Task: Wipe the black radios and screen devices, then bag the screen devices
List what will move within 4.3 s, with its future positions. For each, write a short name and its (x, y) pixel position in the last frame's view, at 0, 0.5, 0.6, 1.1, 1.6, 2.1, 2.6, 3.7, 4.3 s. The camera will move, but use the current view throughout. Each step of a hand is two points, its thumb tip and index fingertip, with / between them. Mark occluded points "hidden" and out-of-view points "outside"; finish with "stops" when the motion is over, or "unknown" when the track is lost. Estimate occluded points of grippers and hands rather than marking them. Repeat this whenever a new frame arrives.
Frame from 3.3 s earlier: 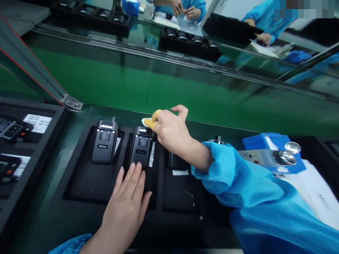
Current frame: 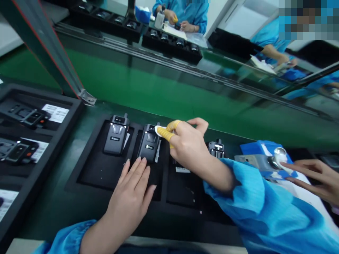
small white wipe: (157, 131) (112, 115) (113, 118) (113, 117) (125, 114) (116, 116) (133, 113) (111, 115) (110, 139)
left hand: (149, 182)/(149, 168) (126, 169)/(124, 155) (126, 169)/(124, 154) (125, 168)/(123, 155) (125, 169)/(123, 154) (125, 170)/(124, 155) stops
right hand: (171, 134)/(163, 136) (120, 116)/(122, 124) (120, 117)/(121, 125) (120, 116)/(122, 123) (130, 118)/(132, 124) (123, 116)/(125, 122) (140, 115)/(140, 122) (119, 115)/(122, 123) (118, 142)/(123, 146)

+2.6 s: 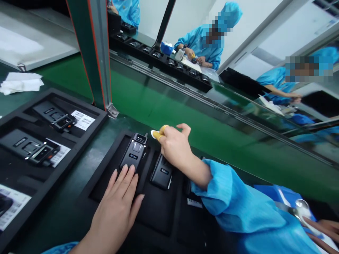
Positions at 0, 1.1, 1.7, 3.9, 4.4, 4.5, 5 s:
small white wipe: (153, 133) (134, 132) (128, 155) outside (281, 250) outside outside
small white wipe: hidden hidden hidden (258, 237) (258, 237) (258, 237) outside
right hand: (160, 137)/(157, 143) (141, 134)/(140, 141) (135, 161)/(137, 165) outside outside outside/(270, 247) outside

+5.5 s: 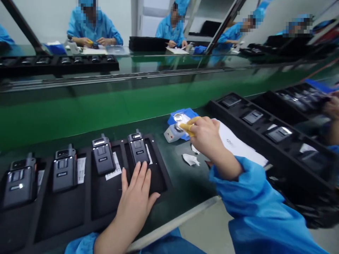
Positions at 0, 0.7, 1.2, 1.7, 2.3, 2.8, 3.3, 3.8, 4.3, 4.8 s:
small white wipe: (180, 126) (135, 137) (148, 134) (143, 131) (134, 135) (131, 133) (169, 106) (173, 128) (143, 150) (160, 141)
right hand: (189, 129)/(181, 129) (141, 139)/(141, 144) (152, 134)/(149, 138) (145, 133)/(144, 137) (142, 136)/(141, 138) (138, 136)/(136, 138) (189, 115)/(174, 110) (181, 136)/(172, 136) (147, 154)/(146, 158) (170, 146)/(162, 146)

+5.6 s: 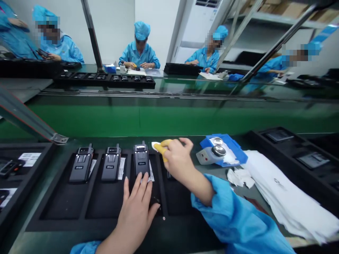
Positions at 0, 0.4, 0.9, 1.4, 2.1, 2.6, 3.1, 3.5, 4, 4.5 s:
small white wipe: (155, 146) (140, 147) (139, 144) (138, 145) (151, 145) (155, 143) (154, 150) (140, 163) (199, 123) (113, 149)
left hand: (152, 198)/(152, 181) (152, 199)/(150, 179) (151, 198)/(151, 180) (152, 199)/(151, 180) (151, 198)/(152, 180) (151, 197)/(152, 180) (152, 197)/(152, 180) (152, 197)/(151, 180) (151, 201)/(149, 186) (118, 194)/(118, 178)
right hand: (167, 150)/(158, 149) (146, 150)/(145, 154) (143, 149)/(143, 153) (143, 148)/(142, 153) (154, 146)/(152, 150) (159, 147)/(157, 151) (159, 154)/(156, 158) (143, 169)/(147, 176) (194, 136)/(187, 122) (119, 150)/(115, 151)

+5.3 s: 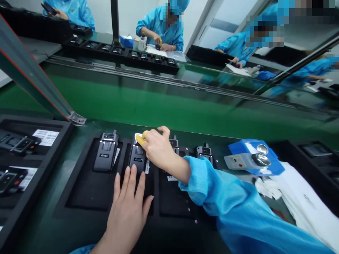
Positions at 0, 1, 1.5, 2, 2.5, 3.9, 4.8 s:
small white wipe: (138, 137) (145, 160) (116, 136) (114, 137) (108, 134) hidden (248, 188)
left hand: (145, 192)/(144, 173) (144, 192)/(142, 174) (104, 191)/(110, 174) (104, 187)/(104, 171) (108, 186)/(105, 171) (106, 188)/(107, 172) (122, 190)/(126, 173)
right hand: (142, 140)/(142, 144) (154, 164)/(152, 170) (123, 138)/(121, 142) (118, 139)/(122, 143) (111, 135)/(113, 140) unknown

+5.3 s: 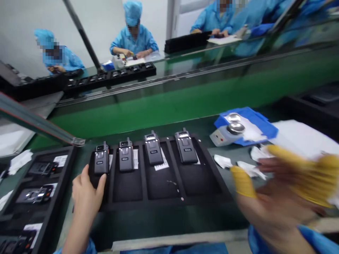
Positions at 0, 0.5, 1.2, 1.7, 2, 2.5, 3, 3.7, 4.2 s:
black radio with screen: (126, 156) (126, 156) (126, 156) (126, 156) (126, 156) (126, 157) (119, 152) (125, 150) (125, 151)
left hand: (103, 175)/(87, 166) (104, 170)/(90, 162) (93, 159)/(102, 155) (93, 168)/(96, 163) (93, 175)/(91, 168) (138, 170)/(118, 153) (117, 160)/(109, 155) (117, 159)/(125, 152) (116, 165)/(122, 159)
right hand: (229, 166)/(247, 150) (198, 170)/(207, 151) (200, 171)/(200, 155) unknown

